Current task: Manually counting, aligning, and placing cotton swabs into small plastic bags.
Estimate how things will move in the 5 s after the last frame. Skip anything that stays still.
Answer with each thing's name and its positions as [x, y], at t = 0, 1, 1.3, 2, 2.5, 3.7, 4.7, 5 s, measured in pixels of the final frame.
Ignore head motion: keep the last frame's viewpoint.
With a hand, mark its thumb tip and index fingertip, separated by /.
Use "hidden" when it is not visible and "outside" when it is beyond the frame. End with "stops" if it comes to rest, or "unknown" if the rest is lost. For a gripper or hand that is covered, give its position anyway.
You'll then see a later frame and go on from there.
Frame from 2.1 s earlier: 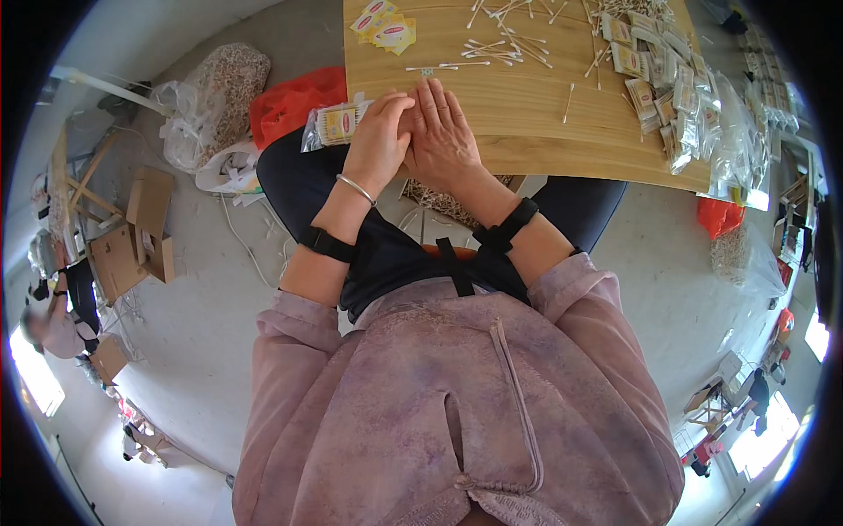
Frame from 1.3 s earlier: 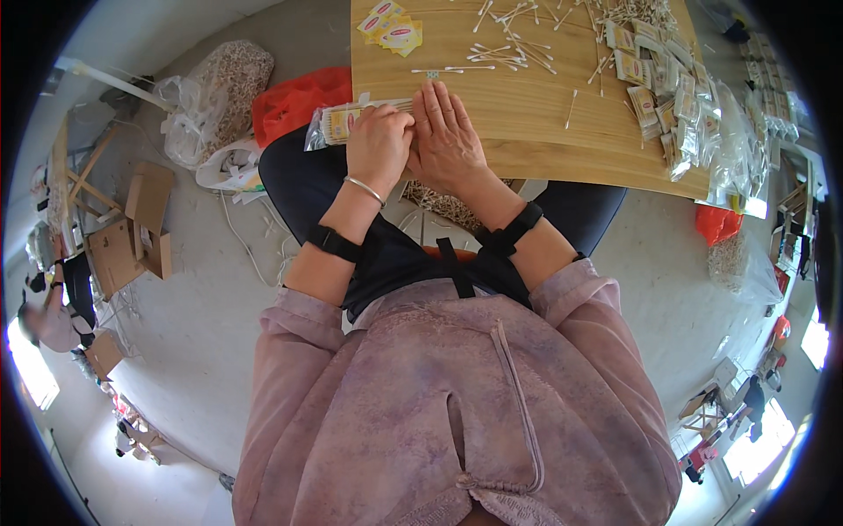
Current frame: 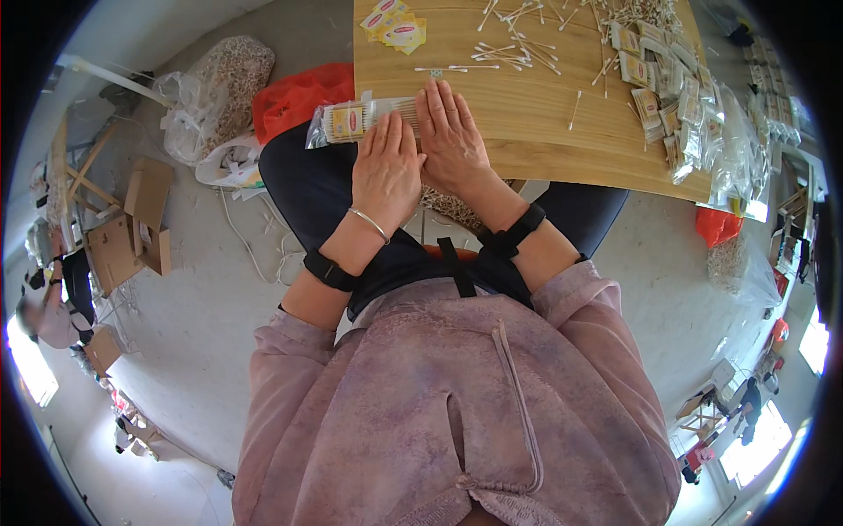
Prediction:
small clear plastic bag with yellow label: [339, 124] [339, 124] [339, 124] [347, 124] [357, 123] [366, 118] [369, 119] [375, 119]
bunch of cotton swabs: [394, 112] [407, 116] [403, 118] [381, 120] [367, 122] [374, 118] stops
left hand: [420, 156]/[405, 121] [401, 108]/[394, 81] [393, 109]/[393, 81] [329, 106]/[336, 94] [337, 108]/[341, 94] [345, 105]/[346, 89] stops

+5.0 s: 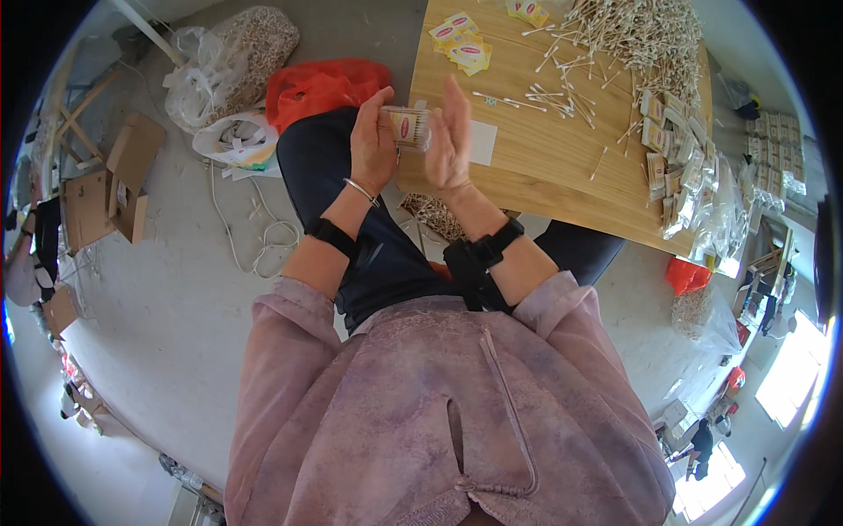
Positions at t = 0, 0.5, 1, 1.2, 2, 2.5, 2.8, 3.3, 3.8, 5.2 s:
small clear plastic bag with yellow label: [406, 128] [403, 126] [398, 125] [395, 125] [378, 122] stops
bunch of cotton swabs: [406, 128] [402, 126] [398, 125] [396, 125] [388, 121] stops
left hand: [383, 109]/[386, 92] [377, 100]/[384, 89] [386, 104]/[380, 88] [392, 112]/[389, 109] [387, 112]/[391, 123] [383, 107]/[382, 108] [402, 111]/[399, 112] [395, 124]/[389, 124] [392, 111]/[385, 106] [385, 124]/[380, 123]

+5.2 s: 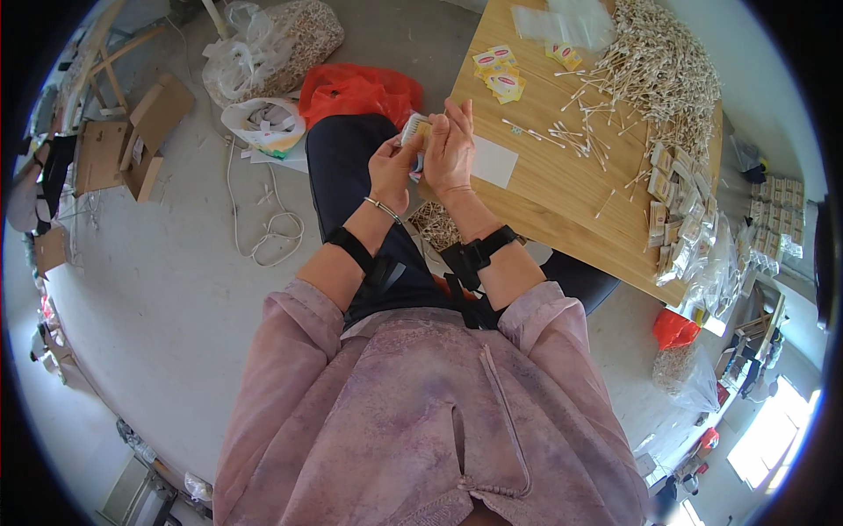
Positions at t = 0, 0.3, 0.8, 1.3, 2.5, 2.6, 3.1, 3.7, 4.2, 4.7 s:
small clear plastic bag with yellow label: [416, 133] [416, 134] [417, 128] [417, 131] [414, 126] [416, 126] [410, 130] [389, 100] [501, 135] [498, 128]
bunch of cotton swabs: [416, 133] [416, 134] [418, 127] [417, 129] [412, 124] [413, 124] [408, 128] [387, 98] [499, 135] [495, 126]
left hand: [417, 135]/[412, 135] [424, 140]/[421, 139] [430, 125]/[432, 123] [433, 127]/[431, 128] [427, 117]/[419, 129] [426, 117]/[418, 129] [410, 111]/[404, 123] [389, 79]/[388, 90] [496, 107]/[493, 122] [483, 91]/[497, 108]
right hand: [441, 118]/[430, 117] [439, 119]/[427, 119] [440, 119]/[433, 116] [438, 121]/[429, 119] [438, 122]/[435, 110] [438, 121]/[435, 109] [440, 118]/[429, 98] [419, 98]/[414, 64] [552, 146]/[549, 105] [524, 144]/[509, 138]

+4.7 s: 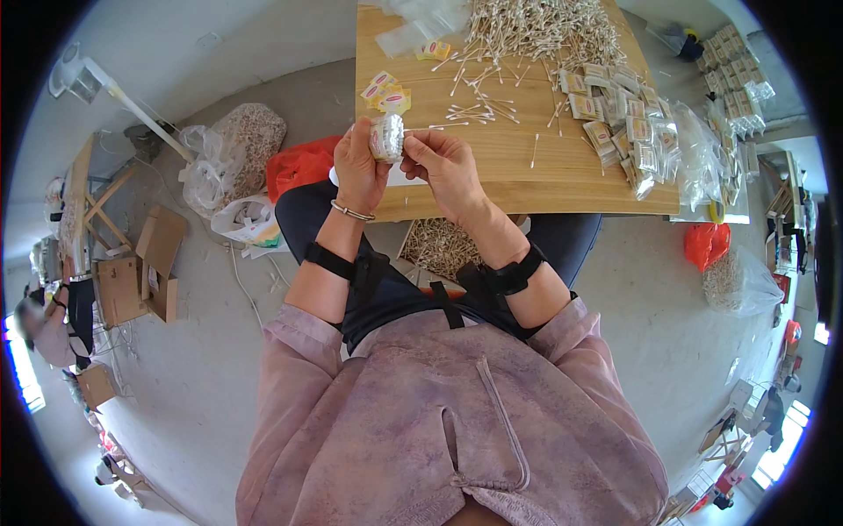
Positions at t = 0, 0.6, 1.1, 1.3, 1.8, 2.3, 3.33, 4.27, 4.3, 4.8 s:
small clear plastic bag with yellow label: [386, 138] [382, 138] [383, 136] [375, 134] [381, 134] [394, 124] [441, 171] [454, 172] [452, 171] [452, 164]
bunch of cotton swabs: [386, 138] [382, 138] [381, 136] [371, 134] [374, 134] [390, 126] [446, 179] [450, 171] stops
left hand: [361, 118]/[381, 124] [357, 117]/[379, 128] [357, 115]/[373, 124] [356, 113]/[367, 124] [359, 116]/[365, 126] [370, 121]/[372, 115] [446, 174]/[444, 165] [448, 171]/[453, 168] [448, 172]/[453, 168] [447, 166]/[447, 162]
right hand: [408, 138]/[398, 141] [397, 135]/[393, 149] [415, 132]/[411, 143] [422, 125]/[424, 135] [417, 123]/[421, 129] [414, 131]/[418, 131] [455, 168]/[453, 160] [458, 173]/[459, 169] [458, 173]/[459, 169] [458, 166]/[457, 165]

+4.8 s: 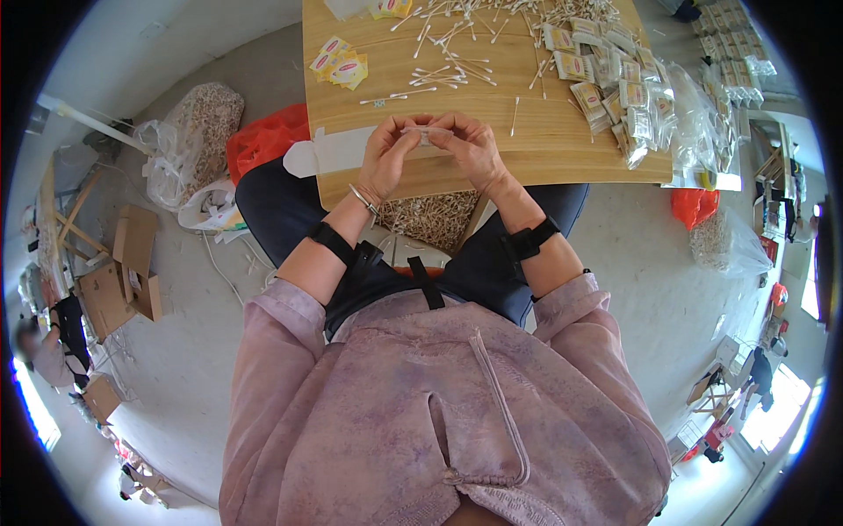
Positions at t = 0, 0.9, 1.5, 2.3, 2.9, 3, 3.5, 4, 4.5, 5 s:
left hand: [417, 138]/[418, 134] [426, 128]/[432, 123] [423, 137]/[424, 122] [421, 135]/[423, 124] [418, 136]/[419, 125] [414, 131]/[413, 120] [414, 128]/[415, 123] [414, 127]/[413, 118] [415, 125]/[414, 117] [422, 126]/[419, 122]
right hand: [430, 138]/[430, 137] [444, 125]/[438, 124] [438, 126]/[435, 122] [438, 131]/[438, 127] [435, 132]/[438, 128] [436, 134]/[438, 127] [425, 132]/[427, 125] [438, 129]/[444, 119] [434, 128]/[436, 123] [444, 128]/[446, 121]

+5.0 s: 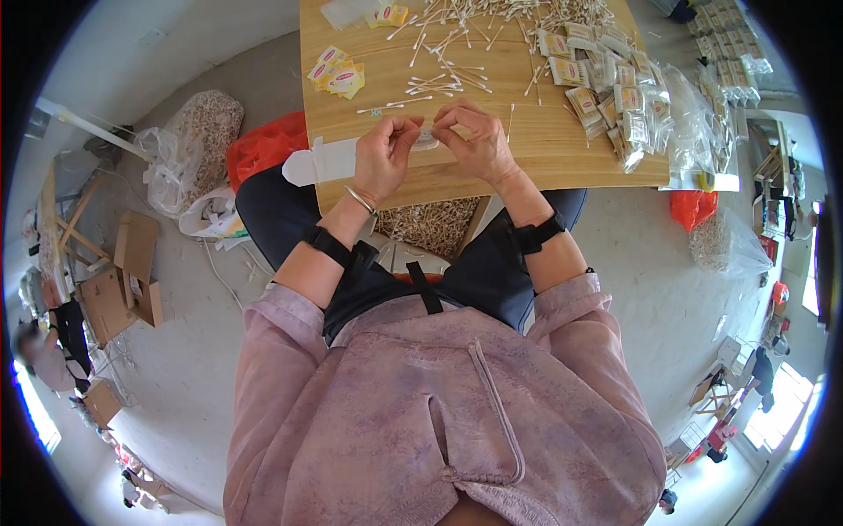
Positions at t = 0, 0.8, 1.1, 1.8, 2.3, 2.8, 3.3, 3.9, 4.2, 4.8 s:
right hand: [438, 135]/[441, 128] [442, 129]/[444, 126] [423, 137]/[427, 130] [429, 140]/[431, 137] [435, 131]/[437, 126] [431, 145]/[432, 140] stops

